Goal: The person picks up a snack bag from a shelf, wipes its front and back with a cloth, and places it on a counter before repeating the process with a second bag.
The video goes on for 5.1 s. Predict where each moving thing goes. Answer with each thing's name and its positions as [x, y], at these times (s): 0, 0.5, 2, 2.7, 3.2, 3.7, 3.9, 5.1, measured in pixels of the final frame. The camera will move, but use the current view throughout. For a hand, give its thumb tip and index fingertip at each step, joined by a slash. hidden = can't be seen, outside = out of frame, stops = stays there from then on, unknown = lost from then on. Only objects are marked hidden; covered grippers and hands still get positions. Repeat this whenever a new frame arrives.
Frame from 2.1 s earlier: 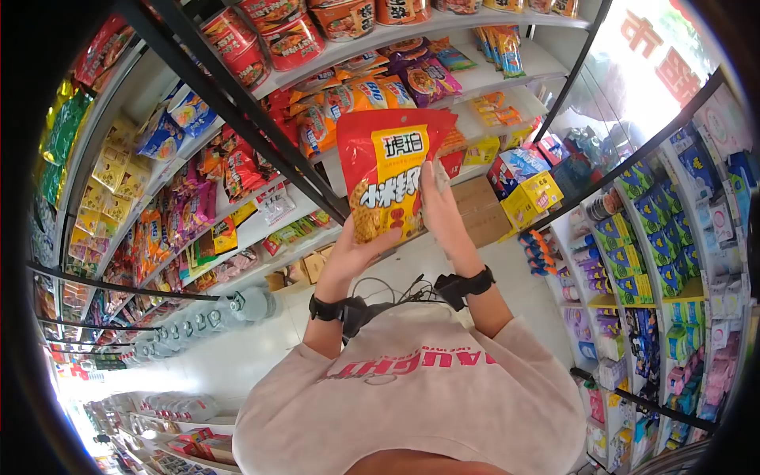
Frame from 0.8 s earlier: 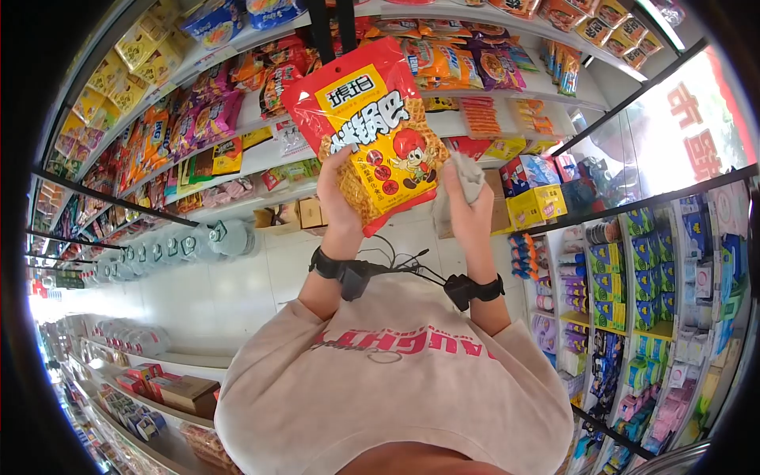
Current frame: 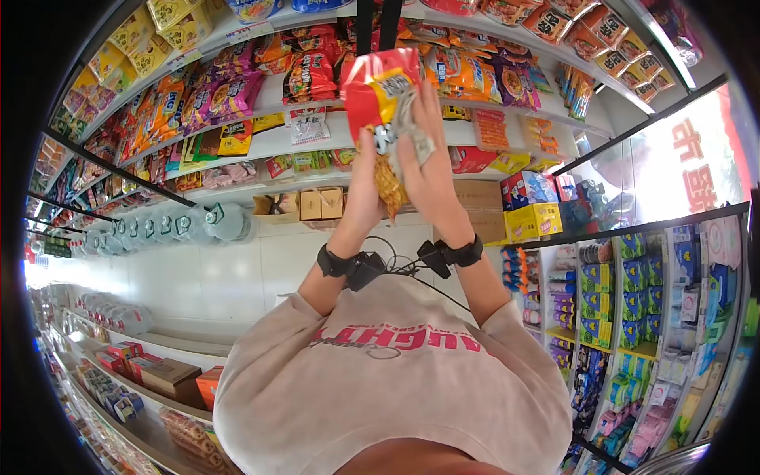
red and yellow snack bag: [385, 122] [403, 153] [409, 154] [292, 145] [357, 142] [422, 160] [423, 174] [197, 331]
light grey cloth: [412, 128] [429, 116] [457, 193] [333, 191] [425, 175] [484, 175] [502, 163] [214, 354]
left hand: [360, 131]/[397, 119] [396, 153]/[401, 141] [378, 147]/[392, 150] [257, 152]/[288, 132] [323, 143]/[347, 131] [421, 177]/[423, 163] [412, 186]/[423, 173] [224, 346]/[209, 326]
right hand: [402, 138]/[415, 92] [418, 129]/[419, 95] [438, 191]/[437, 185] [341, 204]/[319, 177] [409, 153]/[402, 159] [482, 165]/[477, 158] [491, 162]/[482, 153] [225, 361]/[199, 350]

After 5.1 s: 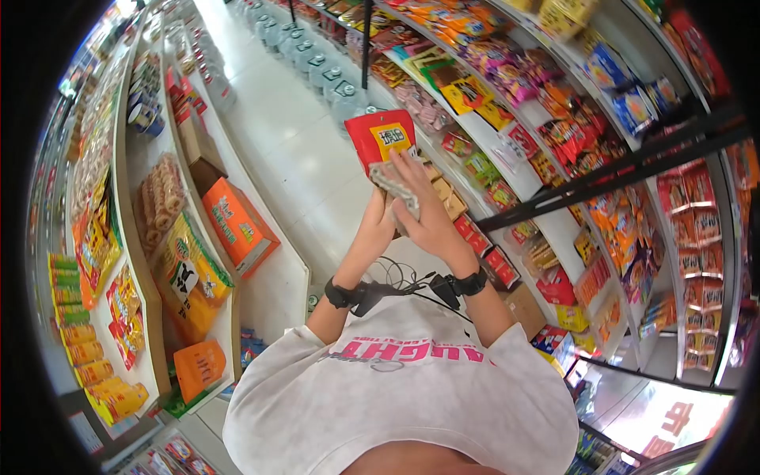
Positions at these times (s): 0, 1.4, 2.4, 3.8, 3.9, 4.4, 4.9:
red and yellow snack bag: [386, 157] [312, 134] [235, 138] [231, 87] [201, 98] [103, 200] [110, 208]
light grey cloth: [395, 188] [387, 107] [218, 95] [228, 47] [203, 68] [102, 157] [98, 184]
left hand: [395, 193]/[394, 168] [317, 98]/[329, 101] [191, 115]/[206, 107] [207, 77]/[199, 78] [179, 95]/[168, 97] [91, 191]/[81, 207] [107, 193]/[96, 195]
right hand: [395, 202]/[386, 168] [373, 95]/[366, 107] [211, 100]/[217, 82] [215, 51]/[220, 51] [188, 71]/[194, 71] [94, 163]/[98, 162] [95, 186]/[94, 183]

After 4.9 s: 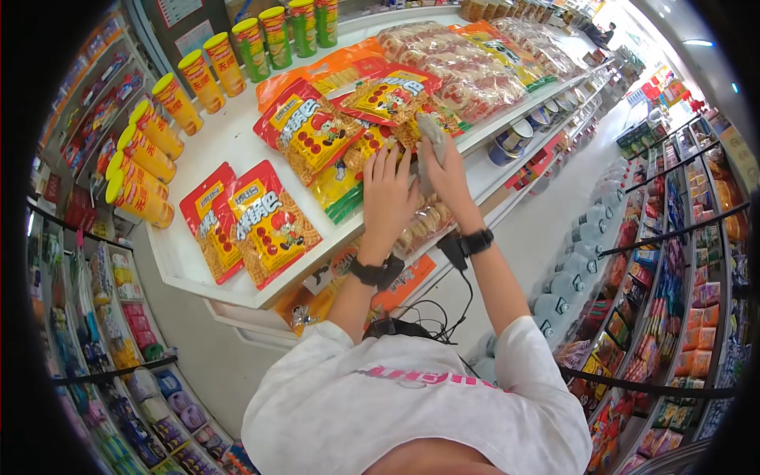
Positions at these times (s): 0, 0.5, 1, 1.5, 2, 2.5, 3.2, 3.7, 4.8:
light grey cloth: [429, 145] [512, 276] outside outside outside outside outside outside outside
left hand: [413, 179]/[409, 153] [501, 266]/[504, 255] [504, 455]/[508, 450] outside outside outside outside outside outside
right hand: [425, 140]/[432, 128] [524, 272]/[514, 262] outside/[501, 474] outside outside outside outside outside outside

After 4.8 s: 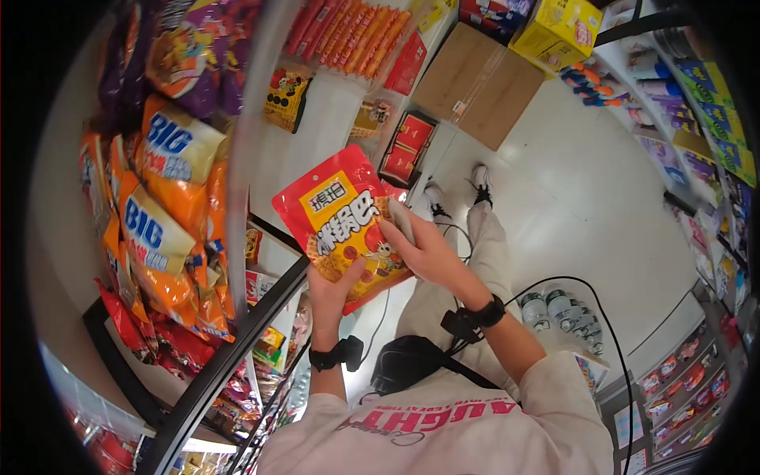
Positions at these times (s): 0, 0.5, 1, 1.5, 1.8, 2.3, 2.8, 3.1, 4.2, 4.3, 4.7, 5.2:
red and yellow snack bag: [347, 226] [314, 351] outside outside outside outside outside outside outside outside outside outside
light grey cloth: [400, 221] [442, 355] outside hidden hidden outside outside outside outside outside outside outside
left hand: [361, 260]/[347, 241] [328, 418]/[301, 357] outside/[230, 463] outside outside outside/[531, 474] outside outside outside outside outside outside
right hand: [384, 228]/[383, 219] [410, 365]/[404, 308] outside unknown

